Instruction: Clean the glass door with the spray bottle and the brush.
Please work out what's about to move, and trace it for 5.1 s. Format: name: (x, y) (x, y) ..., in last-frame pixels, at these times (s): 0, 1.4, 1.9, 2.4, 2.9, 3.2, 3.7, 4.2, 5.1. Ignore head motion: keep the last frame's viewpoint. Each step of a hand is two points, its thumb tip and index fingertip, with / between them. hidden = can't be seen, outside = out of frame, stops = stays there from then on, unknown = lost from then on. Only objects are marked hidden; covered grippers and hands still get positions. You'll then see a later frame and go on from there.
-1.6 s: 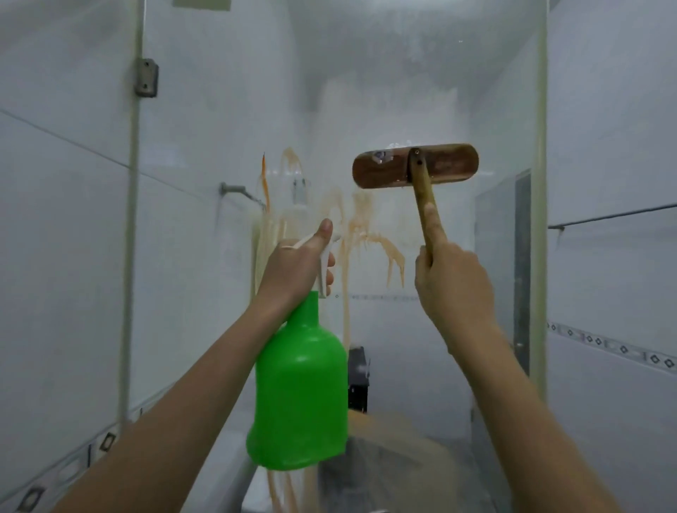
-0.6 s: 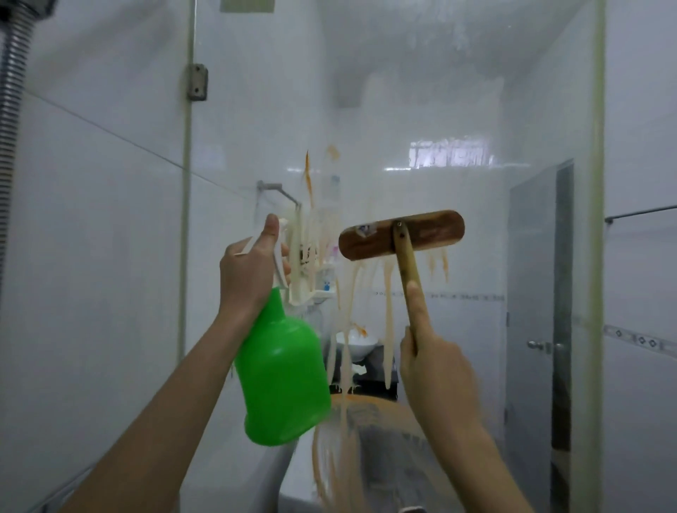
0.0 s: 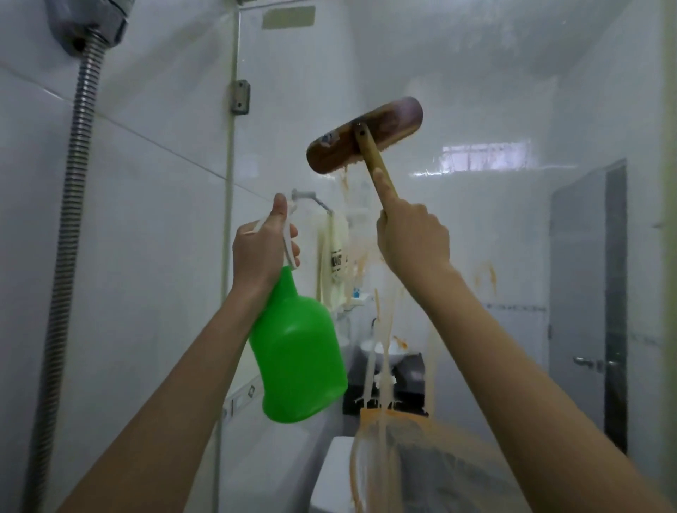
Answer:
green spray bottle: (294, 333) (257, 412) (277, 488) (340, 503) (387, 498) outside outside outside outside
wooden scrub brush: (370, 151) (382, 298) (417, 343) (475, 290) (555, 236) (514, 336) (433, 306) (403, 315) (464, 286)
left hand: (281, 193)/(298, 235) (255, 245)/(283, 270) (278, 291)/(305, 308) (339, 313)/(365, 333) (380, 318)/(404, 341) (372, 337)/(397, 354) (340, 360)/(364, 378) (308, 375)/(335, 395) (348, 372)/(369, 405)
right hand: (394, 215)/(384, 163) (402, 392)/(409, 330) (425, 439)/(438, 377) (478, 377)/(498, 322) (553, 320)/(576, 267) (516, 445)/(533, 382) (446, 398)/(460, 349) (419, 419)/(427, 367) (478, 371)/(490, 317)

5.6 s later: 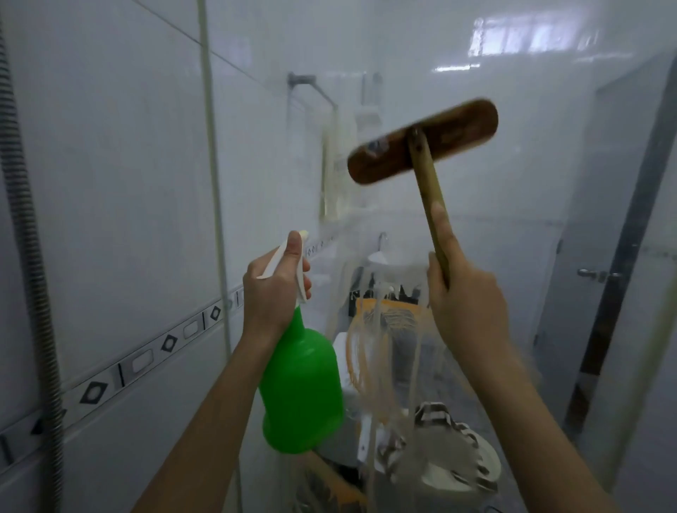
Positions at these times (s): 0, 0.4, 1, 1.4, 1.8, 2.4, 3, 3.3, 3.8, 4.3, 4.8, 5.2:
green spray bottle: (300, 366) (265, 371) (243, 414) (261, 475) (293, 497) (363, 504) outside outside outside outside outside (327, 495)
wooden scrub brush: (423, 161) (352, 167) (366, 286) (374, 320) (420, 287) (485, 302) (540, 285) (536, 318) (537, 321) (522, 365) (504, 387) (455, 355)
left hand: (291, 231)/(312, 263) (249, 236)/(278, 254) (233, 280)/(262, 299) (256, 333)/(282, 347) (305, 357)/(318, 397) (377, 351)/(389, 391) (420, 361)/(433, 406) (434, 368)/(443, 411) (434, 385)/(436, 428) (414, 385)/(434, 406) (373, 370)/(396, 389) (332, 352)/(355, 370)
right hand: (431, 258)/(449, 202) (368, 263)/(376, 212) (376, 387)/(380, 327) (393, 426)/(396, 366) (428, 382)/(442, 337) (482, 395)/(503, 350) (532, 382)/(560, 341) (532, 417)/(558, 372) (537, 423)/(561, 381) (524, 473)/(545, 427) (505, 489)/(528, 443) (466, 454)/(483, 408)

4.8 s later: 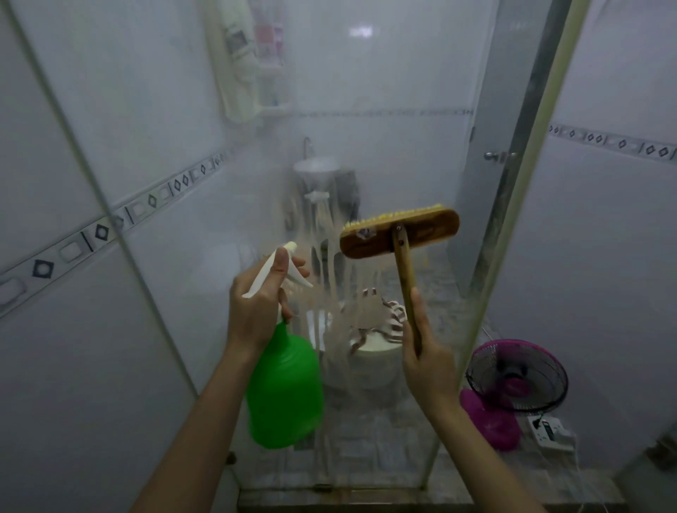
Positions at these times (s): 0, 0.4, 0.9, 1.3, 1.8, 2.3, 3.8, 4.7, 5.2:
green spray bottle: (285, 368) (246, 360) (206, 379) (176, 392) (158, 401) (179, 412) (278, 391) (293, 437) (275, 432)
wooden scrub brush: (402, 248) (358, 227) (322, 250) (297, 272) (274, 270) (284, 260) (416, 240) (347, 259) (337, 279)
left hand: (276, 250)/(302, 264) (229, 240)/(258, 253) (177, 265)/(210, 272) (135, 280)/(173, 287) (113, 288)/(154, 294) (143, 299)/(177, 302) (267, 290)/(290, 294) (259, 340)/(283, 342) (255, 336)/(274, 351)
right hand: (404, 324)/(419, 286) (372, 306)/(382, 267) (347, 324)/(347, 285) (330, 348)/(321, 301) (325, 340)/(308, 295) (322, 325)/(314, 289) (412, 321)/(424, 288) (379, 328)/(380, 292) (353, 335)/(360, 307)

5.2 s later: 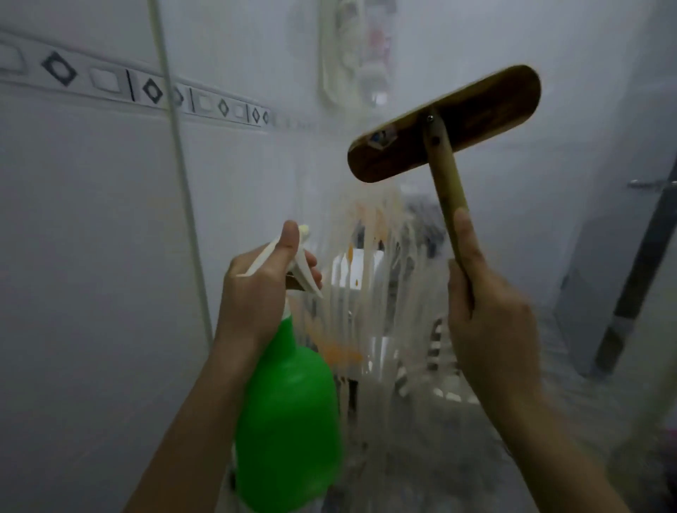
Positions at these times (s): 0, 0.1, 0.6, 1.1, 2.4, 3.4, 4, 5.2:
green spray bottle: (287, 396) (290, 401) (278, 428) (244, 421) (196, 418) (223, 440) (220, 455) outside
wooden scrub brush: (441, 148) (435, 199) (423, 337) (377, 271) (337, 254) (472, 392) (441, 309) (301, 381)
left hand: (291, 219)/(316, 259) (285, 234)/(306, 280) (261, 298)/(288, 334) (235, 286)/(265, 316) (168, 292)/(209, 307) (206, 317)/(246, 333) (205, 329)/(248, 335) (192, 407)/(223, 416)
right hand: (453, 265)/(474, 210) (447, 301)/(468, 247) (438, 406)/(450, 359) (402, 333)/(404, 286) (361, 311)/(362, 265) (462, 454)/(488, 415) (448, 370)/(466, 324) (331, 440)/(321, 407)

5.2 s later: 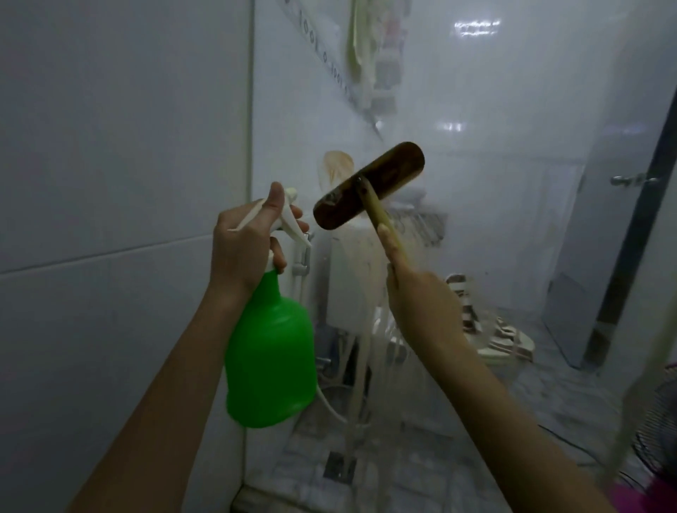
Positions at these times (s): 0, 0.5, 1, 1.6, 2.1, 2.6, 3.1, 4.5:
green spray bottle: (270, 333) (294, 348) (262, 310) (241, 310) (234, 313) (239, 328) (313, 355) (408, 418)
wooden scrub brush: (372, 201) (410, 267) (374, 218) (317, 139) (338, 184) (403, 263) (479, 275) (561, 310)
left hand: (274, 183)/(299, 212) (315, 211)/(334, 248) (258, 163)/(282, 202) (218, 158)/(249, 183) (210, 165)/(242, 189) (236, 168)/(266, 199) (330, 201)/(356, 230) (420, 291)/(436, 312)
right hand: (395, 277)/(394, 224) (424, 348)/(434, 296) (385, 302)/(391, 247) (347, 206)/(343, 156) (364, 257)/(361, 208) (416, 338)/(425, 287) (471, 360)/(493, 311) (541, 388)/(569, 347)

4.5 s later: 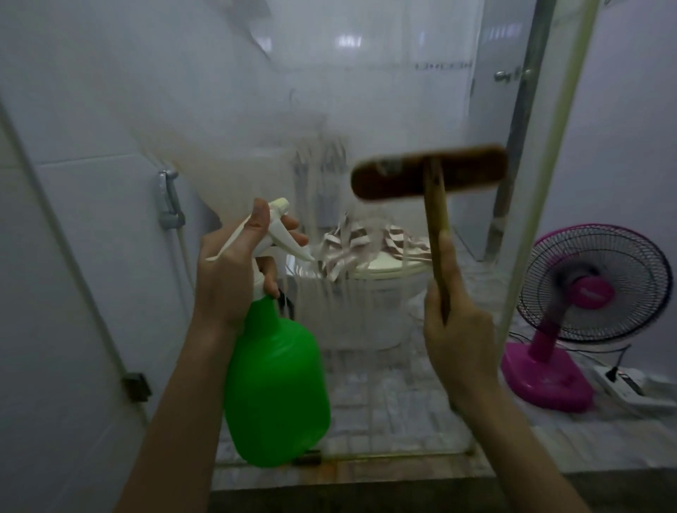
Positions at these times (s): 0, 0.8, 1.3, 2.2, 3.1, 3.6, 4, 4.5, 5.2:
green spray bottle: (273, 362) (219, 469) (163, 481) (62, 508) outside outside (100, 502) (180, 488) (292, 484)
wooden scrub brush: (435, 193) (390, 310) (310, 297) (202, 266) (227, 356) (255, 369) (297, 329) (378, 347) (458, 231)
left hand: (258, 200)/(294, 225) (194, 305)/(232, 324) (116, 315)/(157, 357) outside/(5, 347) outside/(12, 372) (1, 353)/(56, 364) (40, 337)/(94, 342) (162, 332)/(195, 334) (291, 337)/(314, 357)
right hand: (424, 284)/(446, 232) (422, 393)/(420, 345) (354, 374)/(343, 327) (252, 333)/(227, 289) (277, 438)/(255, 386) (291, 449)/(277, 399) (310, 405)/(315, 362) (375, 420)/(387, 386) (446, 298)/(469, 256)

